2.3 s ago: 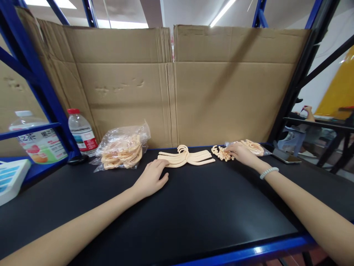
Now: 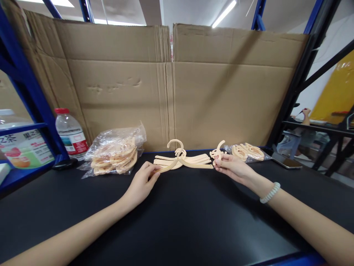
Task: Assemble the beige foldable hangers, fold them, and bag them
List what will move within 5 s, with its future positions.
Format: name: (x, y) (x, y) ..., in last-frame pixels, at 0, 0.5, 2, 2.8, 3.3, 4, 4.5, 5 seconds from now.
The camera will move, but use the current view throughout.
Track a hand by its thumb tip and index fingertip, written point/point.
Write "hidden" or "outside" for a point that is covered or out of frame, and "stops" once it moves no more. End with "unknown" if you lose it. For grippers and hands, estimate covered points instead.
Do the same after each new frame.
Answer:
beige plastic hanger body: (181, 162) (181, 164) (182, 164) (183, 163) (183, 163) (182, 163) (182, 162) (181, 183)
small beige hanger end piece: (218, 150) (221, 155) (219, 155) (220, 155) (220, 155) (222, 154) (220, 154) (226, 174)
left hand: (160, 172)/(162, 172) (161, 172)/(162, 172) (160, 173)/(164, 172) (161, 174)/(164, 174) (162, 174)/(165, 173) (162, 175)/(167, 173) (160, 175)/(164, 175) (157, 185)/(158, 189)
right hand: (214, 161)/(216, 161) (212, 162)/(215, 164) (209, 166)/(215, 166) (210, 168)/(214, 165) (210, 167)/(215, 164) (210, 163)/(215, 161) (219, 152)/(218, 152) (227, 173)/(219, 166)

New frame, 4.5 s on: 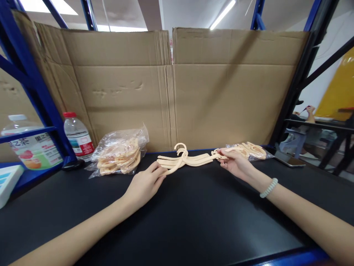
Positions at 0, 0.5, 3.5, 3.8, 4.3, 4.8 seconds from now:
beige plastic hanger body: (184, 162) (183, 183) stops
small beige hanger end piece: (221, 154) (227, 173) (235, 181) stops
small beige hanger end piece: hidden hidden hidden hidden (223, 157) (230, 147)
left hand: (163, 174)/(167, 174) (160, 183)/(161, 188) (158, 168)/(160, 166) (159, 168)/(160, 167) (159, 168)/(161, 167) (160, 164)/(159, 164)
right hand: (220, 151)/(219, 151) (229, 171)/(221, 165) (235, 128)/(231, 130) (222, 161)/(220, 158) (222, 161)/(221, 163) (230, 143)/(230, 143)

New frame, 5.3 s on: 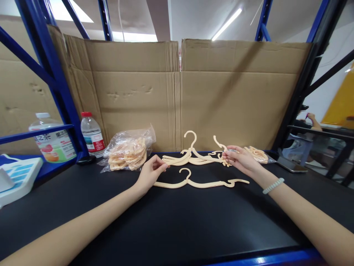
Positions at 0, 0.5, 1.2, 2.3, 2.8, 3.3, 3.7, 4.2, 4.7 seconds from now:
beige plastic hanger body: (191, 150) (190, 152) (191, 157) (190, 154) (188, 166) (189, 182) (189, 182) (188, 181) (188, 179)
small beige hanger end piece: (221, 146) (230, 151) (226, 157) (230, 153) (231, 155) (236, 178) (236, 181) hidden hidden
left hand: (169, 164)/(163, 166) (167, 167)/(161, 167) (168, 167)/(161, 168) (170, 170)/(169, 168) (162, 173)/(162, 176) (159, 187)/(159, 190) (159, 186)/(158, 190) (169, 195)/(173, 187) (171, 188)/(177, 186)
right hand: (225, 152)/(226, 149) (221, 159)/(222, 158) (220, 163)/(223, 161) (219, 162)/(225, 160) (227, 153)/(226, 153) (237, 179)/(235, 178) (237, 186)/(239, 183) (217, 187)/(214, 178) (211, 188)/(210, 184)

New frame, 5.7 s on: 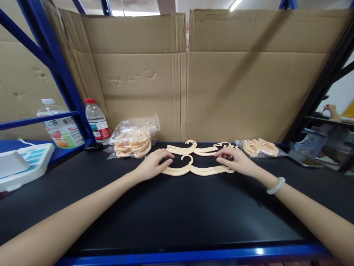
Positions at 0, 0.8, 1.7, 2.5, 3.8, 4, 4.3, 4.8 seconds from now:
beige plastic hanger body: (193, 152) (193, 152) (193, 151) (192, 152) (194, 143) stops
small beige hanger end piece: hidden hidden (230, 152) (241, 139) (231, 147) (232, 146) stops
left hand: (172, 161)/(174, 160) (170, 158)/(172, 152) (169, 154)/(172, 151) (169, 156)/(171, 157) (169, 152)/(165, 153) stops
right hand: (218, 159)/(216, 159) (229, 150)/(226, 152) (228, 153)/(226, 153) (241, 132)/(240, 132) (225, 148)/(228, 151) (226, 150)/(229, 151) (225, 152)/(229, 152) unknown

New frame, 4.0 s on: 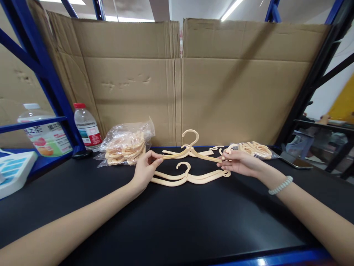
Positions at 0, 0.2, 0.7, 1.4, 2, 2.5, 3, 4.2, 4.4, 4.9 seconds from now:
beige plastic hanger body: (191, 150) (191, 150) (192, 151) (188, 149) (188, 169) (188, 176) (189, 175) (187, 170) stops
small beige hanger end piece: (228, 151) (229, 149) (230, 150) (231, 150) (235, 158) (233, 168) (229, 169) (227, 164) stops
left hand: (164, 159)/(160, 159) (163, 159)/(160, 159) (163, 160)/(160, 160) (166, 164)/(167, 164) (157, 171)/(155, 175) (156, 184)/(154, 188) (170, 191)/(174, 177) (183, 189)/(180, 171) (176, 180)/(180, 172) (173, 176)/(178, 169)

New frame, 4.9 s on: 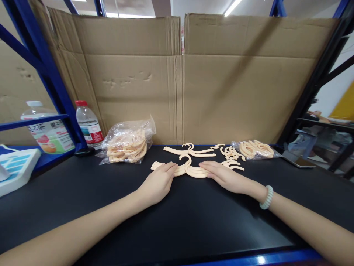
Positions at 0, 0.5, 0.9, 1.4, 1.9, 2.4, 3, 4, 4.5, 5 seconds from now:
beige plastic hanger body: (189, 153) (189, 153) (189, 153) (188, 152) (189, 150) (198, 140) (194, 142) (192, 148) stops
left hand: (173, 174)/(179, 167) (179, 182)/(191, 175) (187, 197)/(200, 199) (186, 197)/(199, 199) (185, 197)/(198, 201) (178, 181)/(188, 182) (168, 161)/(170, 150) (172, 164)/(172, 167) stops
right hand: (207, 174)/(198, 166) (207, 175)/(199, 166) (208, 168)/(201, 161) (211, 155)/(208, 154) (211, 153)/(210, 155) (223, 146)/(227, 148) (219, 155)/(225, 156) (238, 151)/(233, 151) (234, 152)/(231, 154) (238, 143)/(234, 144)

